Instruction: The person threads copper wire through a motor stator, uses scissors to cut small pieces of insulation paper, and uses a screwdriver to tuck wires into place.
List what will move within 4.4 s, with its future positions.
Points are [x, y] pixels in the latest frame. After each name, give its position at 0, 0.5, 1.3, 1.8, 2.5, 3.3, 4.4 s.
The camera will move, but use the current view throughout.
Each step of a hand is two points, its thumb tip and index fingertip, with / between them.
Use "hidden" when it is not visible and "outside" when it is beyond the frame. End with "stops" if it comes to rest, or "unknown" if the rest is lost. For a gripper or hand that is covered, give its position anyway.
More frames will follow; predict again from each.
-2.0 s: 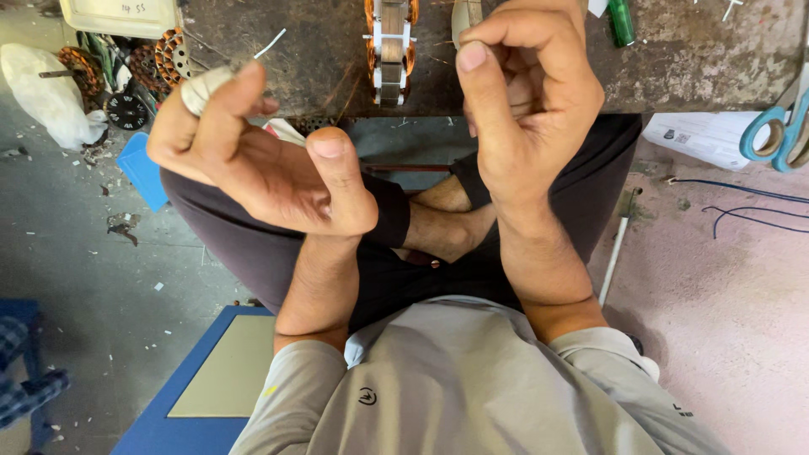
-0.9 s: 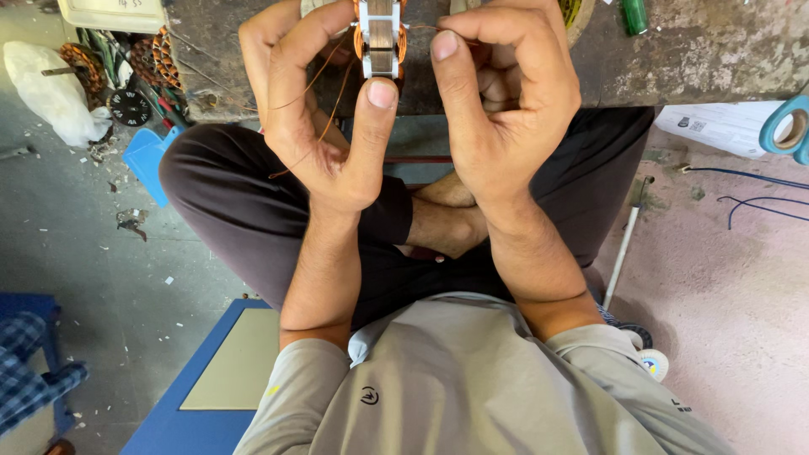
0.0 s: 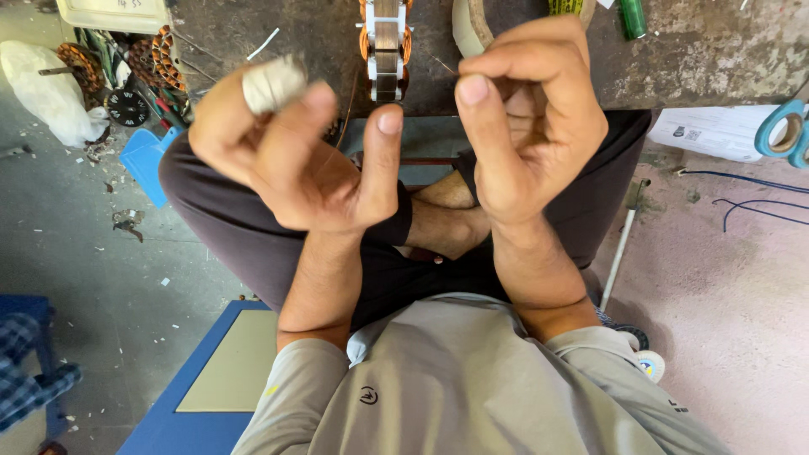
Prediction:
thin copper wire lead: [445, 66] [442, 146] [421, 150] [418, 134] [438, 89] [430, 35] [421, 32]
left hand: [398, 106]/[330, 86] [441, 143]/[408, 140] [421, 152]/[403, 142] [404, 140]/[389, 127] [387, 150]/[350, 125] [290, 30]/[321, 26] [375, 32]/[364, 27]
right hand: [471, 75]/[481, 71] [454, 147]/[465, 127] [425, 163]/[443, 136] [426, 137]/[442, 116] [443, 96]/[456, 82] [441, 43]/[455, 39] [423, 44]/[438, 32]

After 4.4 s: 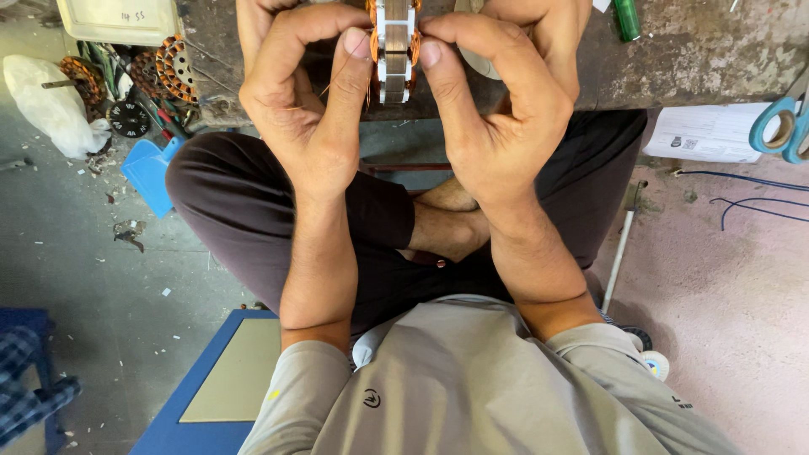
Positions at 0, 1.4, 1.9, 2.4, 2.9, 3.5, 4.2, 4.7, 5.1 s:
motor stator with copper windings: [396, 48] [407, 45] [394, 44] [393, 46] [391, 51] [391, 51] [421, 53] [403, 36] [403, 36]
small white insulation sleeve: [269, 50] [269, 50] [269, 50] [269, 50] [269, 50] [269, 50] [269, 50] [265, 56] [436, 231]
thin copper wire lead: [421, 30] [332, 44] hidden hidden hidden hidden hidden hidden hidden
left hand: [375, 31]/[365, 27] [276, 59]/[263, 58] [340, 93]/[297, 79] [354, 64]/[355, 64] [370, 76]/[345, 58] [364, 70]/[345, 65] [291, 88]/[247, 40] [250, 78]/[246, 78] [422, 202]/[408, 214]
right hand: [423, 43]/[438, 31] [398, 109]/[473, 36] [389, 119]/[456, 47] [388, 130]/[444, 69] [388, 139]/[435, 74] [388, 139]/[432, 77] [403, 129]/[456, 61] [424, 152]/[483, 97] [441, 228]/[463, 204]

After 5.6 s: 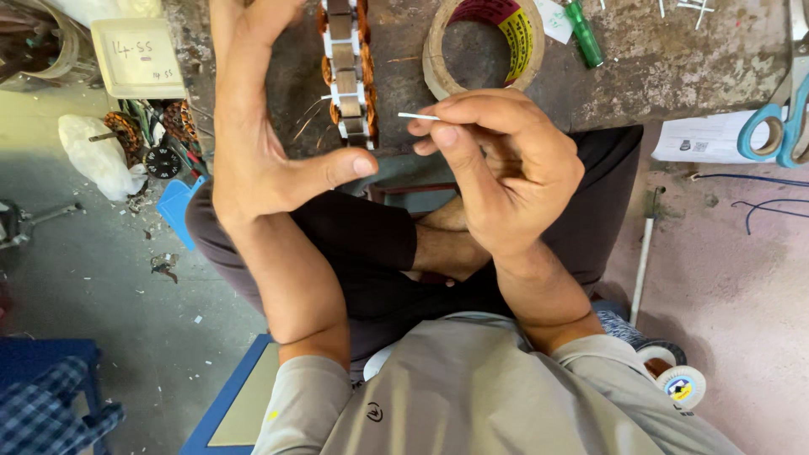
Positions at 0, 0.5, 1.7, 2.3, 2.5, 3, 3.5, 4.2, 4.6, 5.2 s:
motor stator with copper windings: [348, 70] [329, 95] [362, 88] [359, 89] [363, 94] [363, 102] [356, 95] [329, 84] stops
small white insulation sleeve: [418, 116] [381, 118] [393, 111] [397, 109] [398, 108] [401, 106] [381, 113] [332, 103] stops
thin copper wire lead: hidden hidden hidden hidden hidden hidden hidden [411, 223] [385, 163] [371, 172]
left hand: [382, 165]/[303, 3] [375, 184]/[282, 58] [403, 175]/[347, 53] [415, 181]/[353, 65] [412, 177]/[358, 67] [413, 180]/[357, 70] [408, 185]/[352, 71] [405, 199]/[422, 176] [381, 169]/[364, 163] [367, 163]/[347, 161]
right hand: [444, 122]/[447, 106] [408, 122]/[410, 106] [401, 105]/[407, 97] [409, 110]/[417, 113] [412, 106]/[419, 103] [438, 106]/[447, 96] [434, 101]/[435, 77] [405, 178]/[457, 87] [392, 178]/[399, 142] [372, 171]/[384, 154]

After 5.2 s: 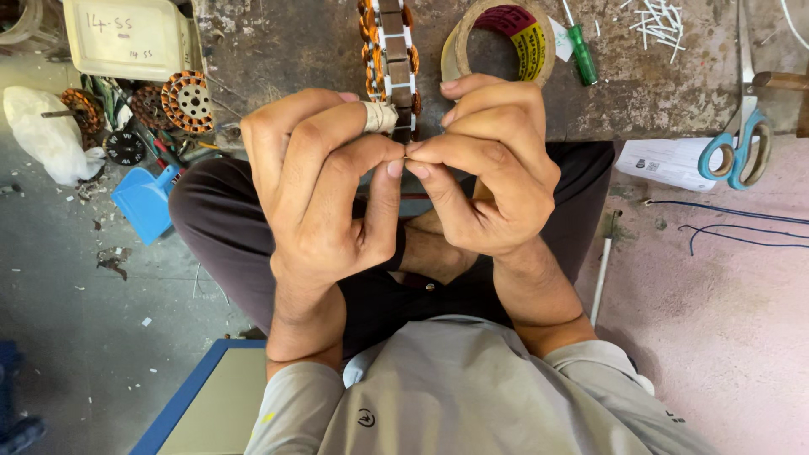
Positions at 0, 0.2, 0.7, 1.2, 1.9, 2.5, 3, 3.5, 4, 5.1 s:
motor stator with copper windings: [392, 63] [392, 63] [392, 63] [392, 63] [408, 63] [411, 61] [404, 67] [408, 72] [401, 73] [420, 68]
thin copper wire lead: [406, 155] [399, 148] [412, 148] [421, 86] [419, 88] [415, 91] hidden hidden hidden [333, 86]
left hand: [402, 147]/[388, 141] [382, 140]/[371, 132] [407, 143]/[390, 133] [351, 82]/[341, 63] [365, 96]/[355, 81] [369, 100]/[356, 85] [371, 103]/[358, 85] [371, 93]/[359, 87] [370, 97]/[359, 84] [300, 85]/[271, 73]
right hand: [403, 156]/[420, 140] [407, 146]/[423, 132] [413, 146]/[426, 130] [434, 86]/[443, 83] [432, 89]/[443, 82] [415, 95]/[427, 81] [442, 103]/[446, 74] [426, 126]/[460, 68] [443, 104]/[449, 90] [391, 153]/[435, 96]

